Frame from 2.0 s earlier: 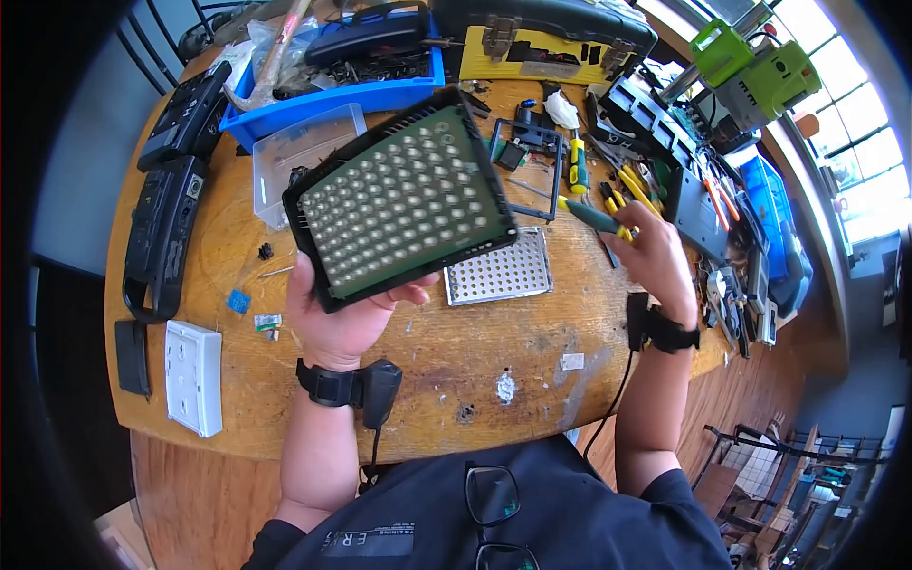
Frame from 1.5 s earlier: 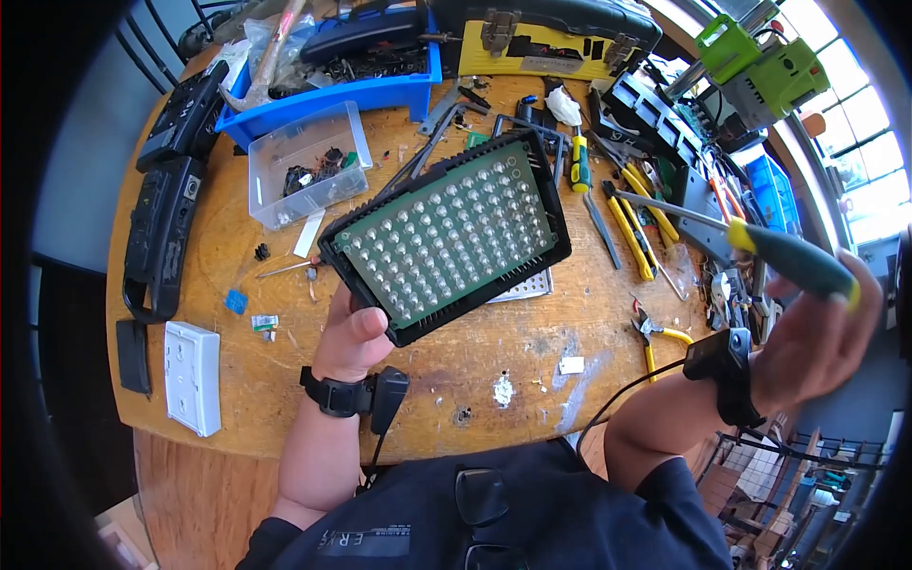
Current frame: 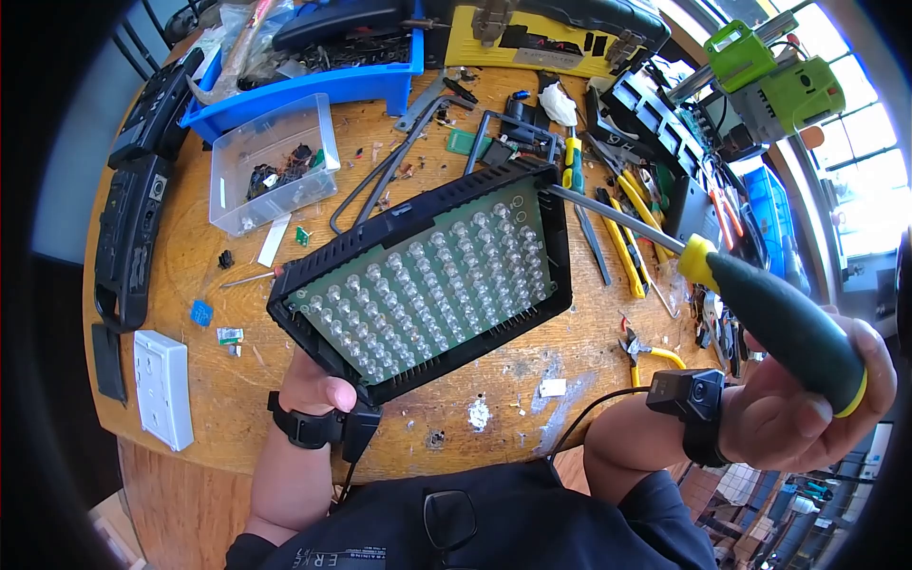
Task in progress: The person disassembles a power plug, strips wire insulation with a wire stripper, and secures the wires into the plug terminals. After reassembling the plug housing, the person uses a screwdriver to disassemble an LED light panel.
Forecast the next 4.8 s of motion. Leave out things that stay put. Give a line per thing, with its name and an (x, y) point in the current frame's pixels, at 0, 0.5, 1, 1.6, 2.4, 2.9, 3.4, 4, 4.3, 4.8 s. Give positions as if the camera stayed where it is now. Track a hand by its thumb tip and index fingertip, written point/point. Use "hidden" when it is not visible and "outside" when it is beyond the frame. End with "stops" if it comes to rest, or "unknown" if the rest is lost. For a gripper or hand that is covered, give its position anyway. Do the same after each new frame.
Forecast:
black LED light panel: (425, 285) (417, 278) (434, 281) (429, 282) (442, 297) (444, 295) (437, 293) (426, 286) stops
green and yellow screwdriver: (718, 272) (688, 259) (680, 260) (666, 256) (700, 286) (692, 280) (696, 282) (695, 280) (690, 275) (695, 272)
left hand: (335, 403)/(354, 271) (327, 389)/(350, 266) (369, 391)/(370, 264) (370, 382)/(368, 264) (378, 399)/(378, 267) (378, 393)/(375, 266) (363, 397)/(369, 263) (339, 384)/(357, 255) (323, 382)/(357, 257) (326, 385)/(356, 269)
right hand: (806, 478)/(867, 329) (745, 415)/(854, 303) (832, 427)/(801, 243) (792, 289)/(815, 211) (775, 316)/(871, 229) (815, 316)/(836, 219) (800, 270)/(838, 202) (835, 299)/(845, 191) (841, 332)/(863, 199) (774, 338)/(876, 251)

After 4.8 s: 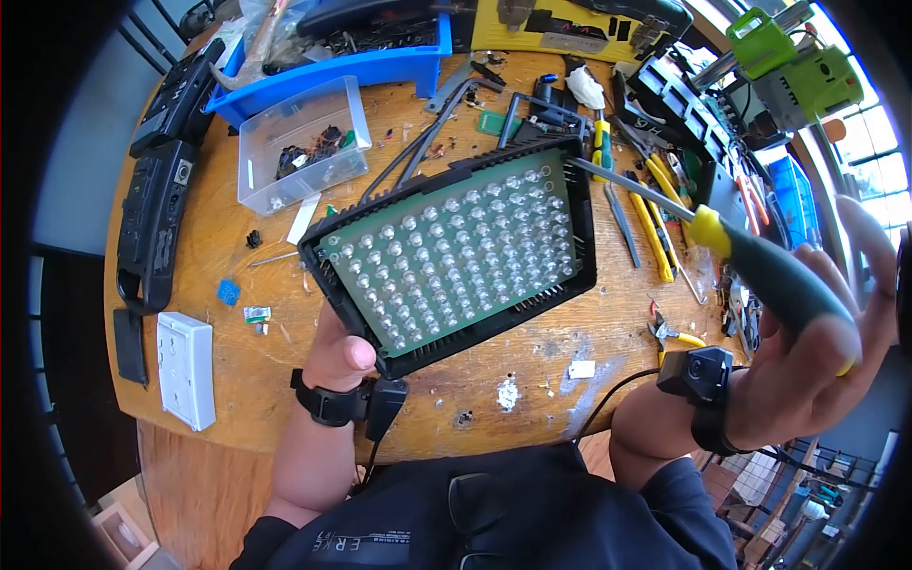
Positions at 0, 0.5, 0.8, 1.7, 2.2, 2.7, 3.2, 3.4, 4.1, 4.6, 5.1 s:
black LED light panel: (453, 256) (451, 257) (456, 263) (455, 258) (455, 258) (456, 258) (458, 257) (457, 255) (460, 258) (435, 226) (431, 226)
green and yellow screwdriver: (727, 242) (723, 244) (731, 253) (720, 234) (723, 246) (724, 251) (727, 244) (718, 238) (729, 241) (757, 297) (722, 296)
left hand: (357, 356)/(388, 244) (362, 361)/(386, 241) (369, 368)/(393, 243) (379, 365)/(388, 238) (383, 365)/(390, 238) (383, 365)/(393, 240) (387, 366)/(396, 239) (386, 363)/(397, 242) (392, 362)/(403, 239) (328, 337)/(378, 231) unknown
right hand: (804, 305)/(894, 228) (815, 282)/(871, 212) (831, 294)/(858, 211) (833, 258)/(872, 204) (833, 288)/(859, 183) (805, 300)/(858, 190) (832, 311)/(855, 180) (818, 251)/(859, 187) (824, 351)/(840, 192) (864, 320)/(834, 305) (829, 307)/(809, 300)

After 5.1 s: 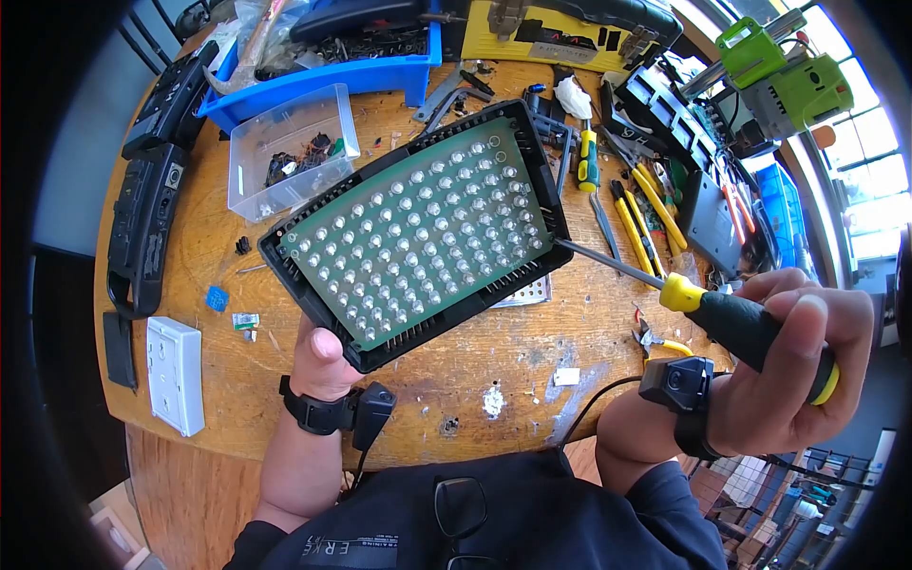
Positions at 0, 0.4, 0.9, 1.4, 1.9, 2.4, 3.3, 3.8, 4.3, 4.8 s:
black LED light panel: (418, 236) (414, 236) (410, 236) (412, 227) (385, 205) (405, 225) (407, 227) (404, 222) stops
green and yellow screwdriver: (701, 306) (673, 303) (674, 331) (677, 299) (668, 296) (646, 314) (678, 306) (679, 295) (660, 271) (671, 272)
right hand: (808, 316)/(789, 309) (714, 359)/(763, 302) (680, 550)/(735, 332) (819, 444)/(762, 278) (743, 407)/(748, 277) (676, 382)/(776, 309) (765, 397)/(811, 247) (792, 328)/(797, 227) (741, 290)/(811, 200) (750, 329)/(810, 201)

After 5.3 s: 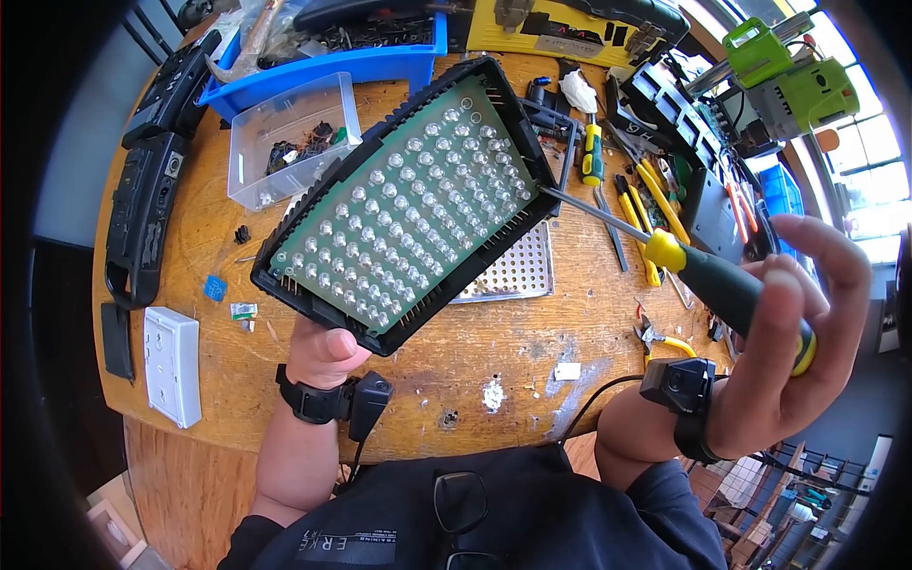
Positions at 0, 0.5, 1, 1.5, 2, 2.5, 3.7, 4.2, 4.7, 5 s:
green and yellow screwdriver: (683, 262) (666, 249) (676, 255) (674, 252) (669, 249) (673, 252) (668, 253) (601, 348) (506, 385) (507, 382)
left hand: (338, 344)/(359, 226) (340, 337)/(360, 224) (341, 340)/(360, 222) (342, 339)/(361, 222) (342, 340)/(360, 221) (338, 340)/(358, 222) (340, 333)/(364, 215) (324, 310)/(369, 203) (334, 322)/(384, 218) (327, 327)/(392, 212)
right hand: (776, 255)/(821, 206) (758, 260)/(811, 183) (755, 299)/(809, 193) (776, 290)/(815, 190) (767, 274)/(815, 183) (754, 261)/(818, 174) (727, 279)/(800, 190) (671, 464)/(744, 336) (560, 463)/(615, 384) (553, 456)/(604, 384)

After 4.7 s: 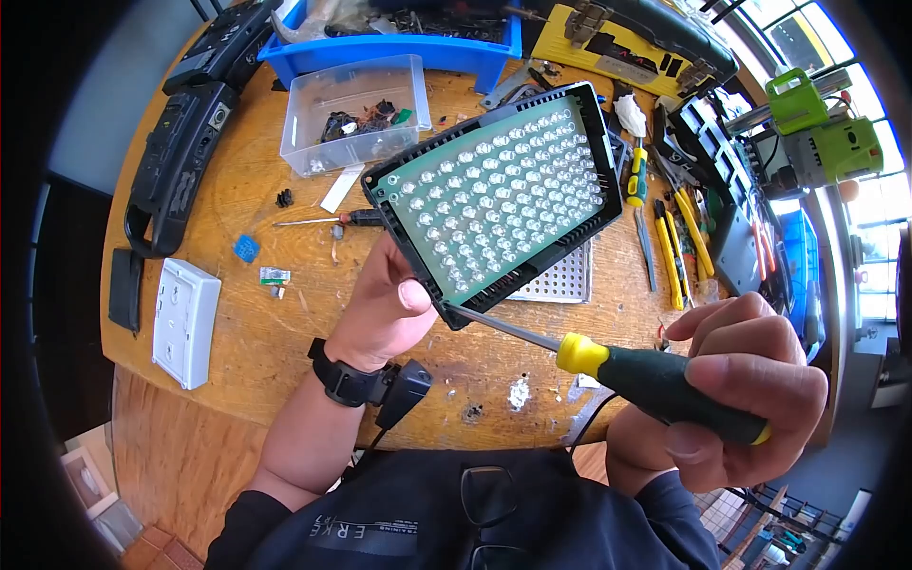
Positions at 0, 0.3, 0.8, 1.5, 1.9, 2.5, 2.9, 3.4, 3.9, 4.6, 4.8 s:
black LED light panel: (497, 201) (498, 202) (496, 188) (497, 186) (495, 185) (490, 178) stops
green and yellow screwdriver: (607, 366) (609, 363) (579, 385) (575, 380) (597, 350) (600, 327) (600, 342) (588, 369) (596, 378) (596, 371) (598, 380)
left hand: (413, 295)/(459, 203) (408, 299)/(467, 198) (421, 275)/(454, 200) (419, 276)/(451, 196) (420, 268)/(454, 190) (420, 255)/(459, 185) (421, 260)/(465, 182) (411, 269)/(457, 186) (409, 280)/(459, 189) (417, 285)/(464, 191) (416, 285)/(465, 190)
right hand: (641, 440)/(704, 365) (634, 434)/(698, 364) (540, 481)/(626, 400) (549, 474)/(620, 386) (584, 434)/(676, 308) (610, 384)/(698, 258) (592, 400)/(685, 283) (574, 441)/(648, 349) (572, 483)/(663, 369) (571, 489)/(665, 350) (573, 476)/(686, 372)

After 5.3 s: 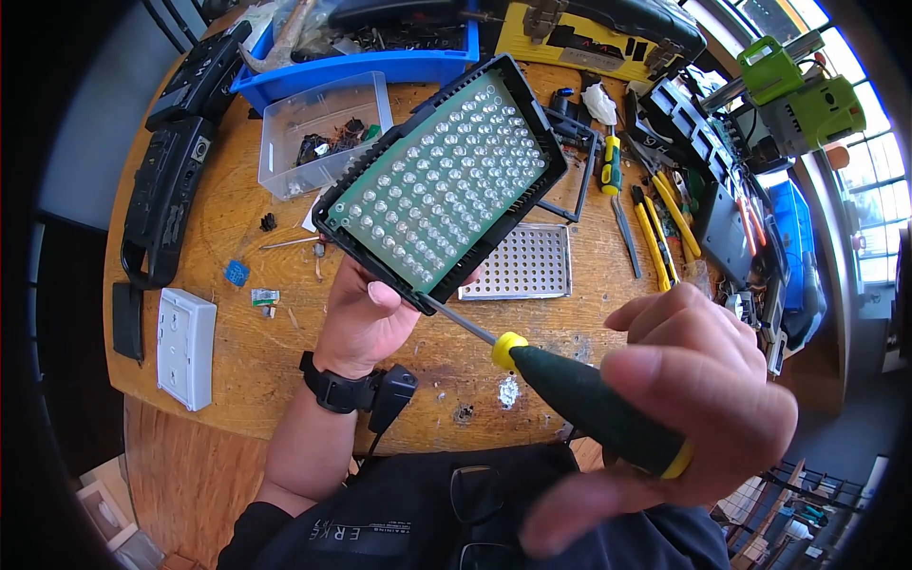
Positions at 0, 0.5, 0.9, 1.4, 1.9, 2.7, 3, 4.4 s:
black LED light panel: (442, 185) (445, 186) (445, 185) (443, 184) (448, 189) (497, 236) (495, 236) (497, 228)
green and yellow screwdriver: (532, 366) (536, 363) (540, 362) (538, 359) (599, 349) (576, 339) (568, 339) (574, 380)
left hand: (381, 292)/(425, 199) (380, 294)/(427, 205) (386, 295)/(424, 200) (382, 292)/(424, 202) (378, 302)/(416, 205) (429, 341)/(453, 243) (425, 337)/(449, 240) (451, 332)/(449, 240)
right hand: (535, 510)/(615, 342) (519, 490)/(606, 334) (522, 503)/(617, 325) (534, 441)/(619, 328) (618, 448)/(711, 330) (607, 460)/(692, 354) (591, 455)/(675, 363) (548, 539)/(686, 392)

